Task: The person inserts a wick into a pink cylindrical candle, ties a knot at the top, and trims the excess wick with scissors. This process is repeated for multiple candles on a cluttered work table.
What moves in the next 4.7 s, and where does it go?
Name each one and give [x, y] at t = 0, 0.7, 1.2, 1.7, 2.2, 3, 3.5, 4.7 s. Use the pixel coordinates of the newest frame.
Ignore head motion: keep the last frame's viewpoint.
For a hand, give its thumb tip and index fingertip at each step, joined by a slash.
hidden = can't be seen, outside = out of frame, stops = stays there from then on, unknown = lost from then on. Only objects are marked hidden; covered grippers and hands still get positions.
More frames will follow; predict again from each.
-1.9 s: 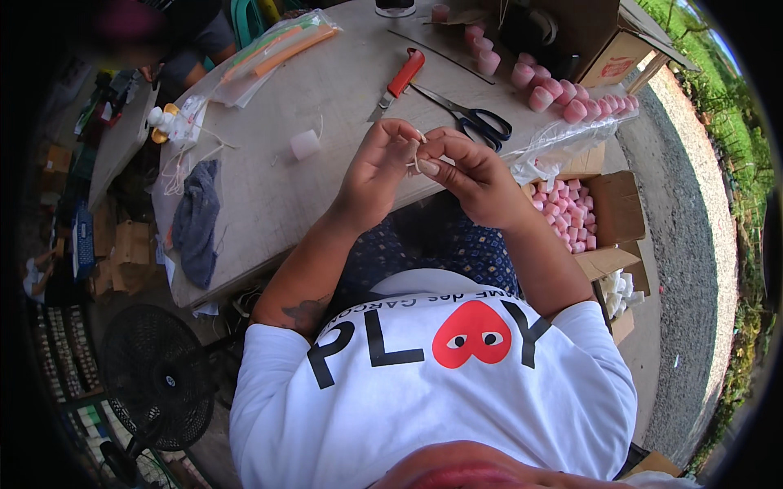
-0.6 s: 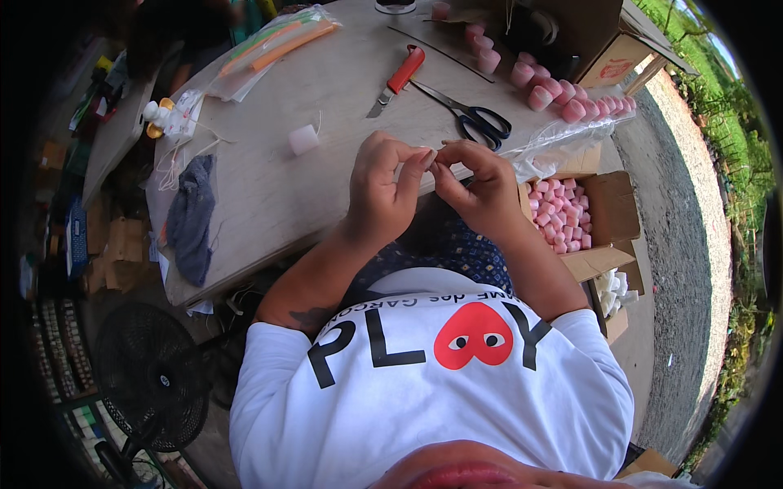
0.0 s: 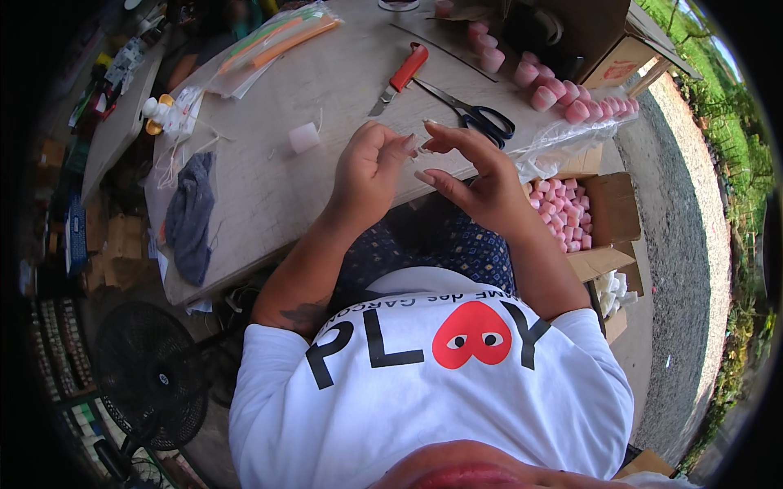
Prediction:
pale pink candle: [303, 137] [311, 133] [341, 152] [325, 153] [348, 166] [396, 174] [401, 169] [373, 163]
short white wick: [416, 148] [427, 162] [419, 159] [405, 171] [414, 183] [414, 175] [413, 166] hidden
left hand: [411, 142]/[403, 154] [336, 144]/[325, 118] [353, 170]/[336, 126] [370, 173]/[365, 157] [373, 176]/[356, 140] [389, 178]/[407, 147] [414, 187]/[415, 142] [402, 170]/[387, 139]
right hand: [428, 168]/[430, 150] [448, 178]/[450, 171] [450, 175]/[447, 166] [451, 180]/[448, 172] [459, 192]/[458, 185] [424, 188]/[423, 173] [426, 176]/[425, 163] [496, 143]/[504, 128]

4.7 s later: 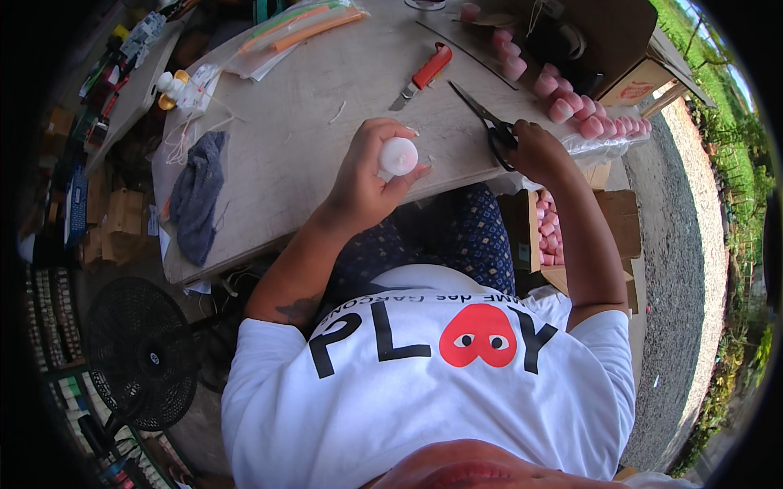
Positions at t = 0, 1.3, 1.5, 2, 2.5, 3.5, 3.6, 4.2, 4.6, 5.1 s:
pale pink candle: [398, 156] [431, 139] [432, 138] [435, 144] [424, 137] [340, 109] [338, 109] [427, 138] hidden hidden
dark-handled scissors: [492, 125] [514, 143] [622, 171] [559, 157] [520, 138] [396, 183] [397, 180] [399, 116] stops
left hand: [420, 167]/[409, 135] [439, 149]/[428, 124] [440, 150]/[431, 122] [440, 156]/[430, 127] [444, 148]/[426, 117] [309, 96]/[340, 87] [310, 96]/[334, 86] [432, 149]/[414, 103] [397, 163]/[397, 130] [217, 119]/[208, 112]
right hand: [511, 150]/[519, 136] [493, 185]/[502, 143] [533, 174]/[547, 129] [507, 190]/[519, 143] [482, 177]/[488, 136] [398, 169]/[384, 216] [397, 168]/[387, 212] [431, 169]/[437, 120] [616, 184]/[628, 177] [458, 141]/[463, 122]

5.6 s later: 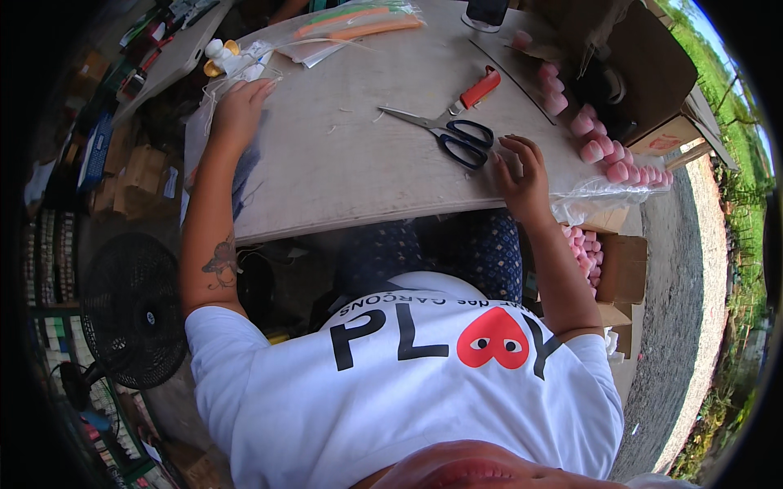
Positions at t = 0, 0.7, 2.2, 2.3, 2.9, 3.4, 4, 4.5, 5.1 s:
long white wick: hidden [290, 127] [175, 104] [264, 122] [302, 136] [310, 149] [458, 186] [457, 157] [492, 177]
bunch of white wick strings: [239, 83] [401, 201] [720, 268] [700, 278] [684, 203] [597, 52] hidden hidden hidden
left hand: [269, 90]/[267, 83] [369, 217]/[380, 198] [179, 94]/[177, 99] [223, 71]/[219, 76] [246, 104]/[244, 108] [244, 98]/[240, 102] [413, 170]/[408, 177] [373, 80]/[385, 87] [322, 74]/[318, 74]
right hand: [493, 157]/[501, 140] [401, 164]/[394, 143] [756, 285]/[756, 275] [759, 251]/[757, 240] unknown

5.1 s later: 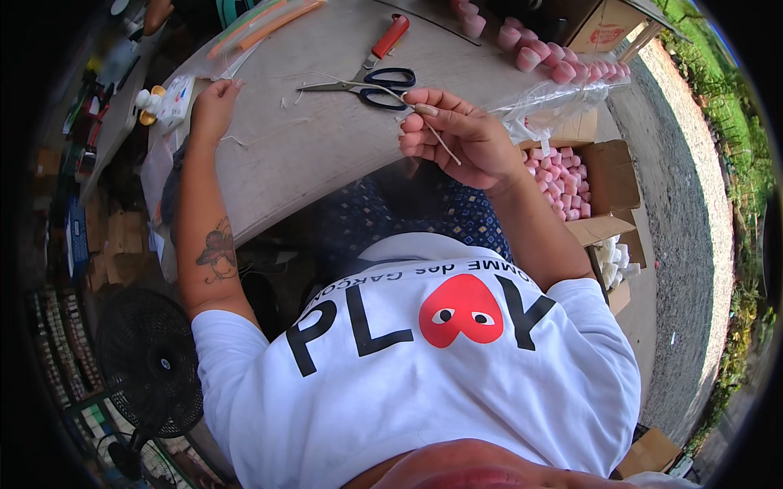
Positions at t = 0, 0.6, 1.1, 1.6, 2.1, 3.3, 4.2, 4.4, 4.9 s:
pink cylindrical candle: outside outside outside outside [375, 62] [420, 108] [438, 127] [409, 151] [290, 79]
long white wick: [410, 108] [541, 194] [499, 178] [499, 156] [444, 88] [451, 190] [444, 102] [427, 98] [392, 92]
left hand: [240, 83]/[238, 84] [392, 50]/[388, 34] outside outside [349, 44]/[384, 51] [427, 115]/[402, 92] [445, 149]/[441, 92] [414, 167]/[428, 138] [259, 83]/[291, 60]
right hand: [435, 109]/[410, 95] [736, 261]/[734, 245] [531, 147]/[523, 148] [520, 121]/[515, 122] [453, 101]/[457, 99] [446, 130]/[451, 121] [452, 87]/[449, 66] unknown

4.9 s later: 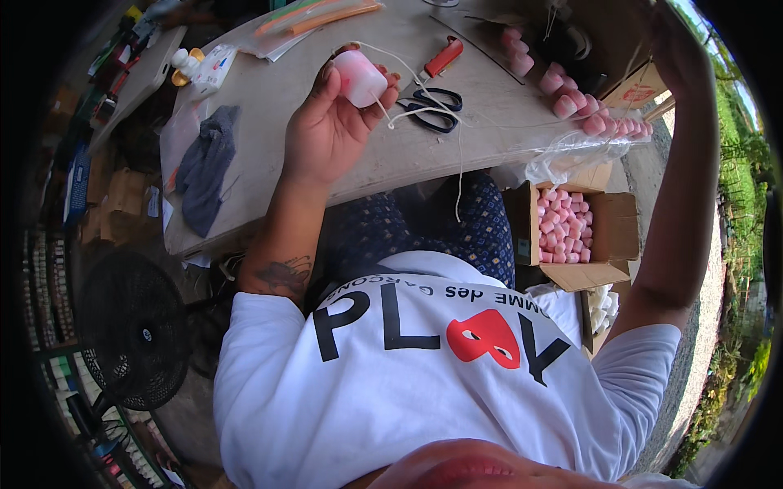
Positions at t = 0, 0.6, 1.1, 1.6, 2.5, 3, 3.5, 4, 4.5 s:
pink cylindrical candle: [358, 78] [301, 73] [308, 77] [215, 49] [331, 83] stops
long white wick: [447, 115] [390, 102] [415, 107] [344, 135] [440, 129] [442, 136] [441, 148] [457, 145] [448, 156]
left hand: [323, 73]/[358, 59] [287, 75]/[300, 65] [282, 68]/[301, 64] [170, 38]/[176, 19] [310, 50]/[295, 36] [315, 77]/[306, 59] [440, 151]/[444, 138] [466, 184]/[471, 131] [434, 159]/[437, 154]
right hand: [608, 25]/outside [441, 139]/[430, 132] [581, 215]/[556, 168] [488, 177]/[469, 186] [523, 145]/[512, 135] [501, 125]/[492, 123] [447, 162]/[442, 155] [467, 153]/[461, 148] [462, 156]/[465, 150]

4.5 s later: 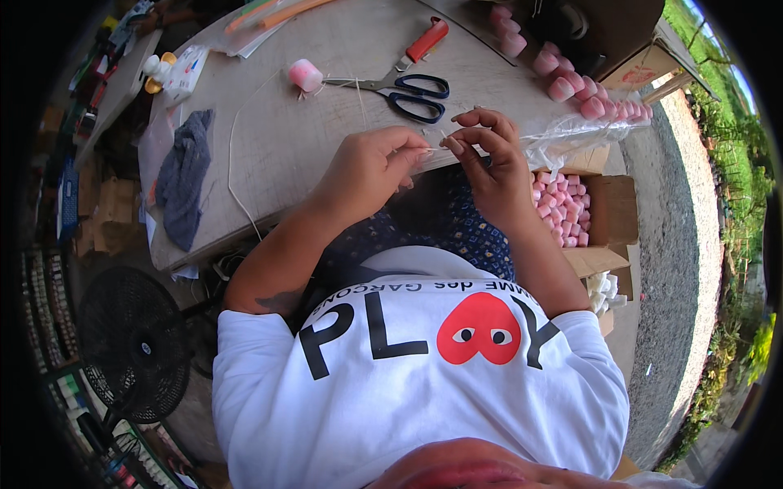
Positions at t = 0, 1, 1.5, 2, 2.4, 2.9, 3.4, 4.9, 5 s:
pink cylindrical candle: [306, 76] [306, 76] [306, 76] [306, 76] [306, 76] [306, 76] [306, 76] [347, 42] [313, 24]
long white wick: [434, 149] [418, 142] [418, 134] [413, 136] [412, 128] [406, 138] [412, 152] [421, 129] [404, 117]
left hand: [419, 152]/[423, 147] [410, 128]/[414, 129] [414, 129]/[413, 132] [410, 129]/[400, 131] [404, 123]/[393, 127] [397, 141]/[398, 141] [396, 149]/[398, 149] [329, 35]/[348, 16] [285, 22]/[317, 9]
right hand: [450, 148]/[453, 141] [429, 149]/[417, 147] [418, 149]/[418, 138] [423, 142]/[410, 139] [420, 146]/[420, 131] [415, 153]/[413, 136] [427, 161]/[428, 155] [430, 188]/[419, 186] [444, 186]/[427, 187]

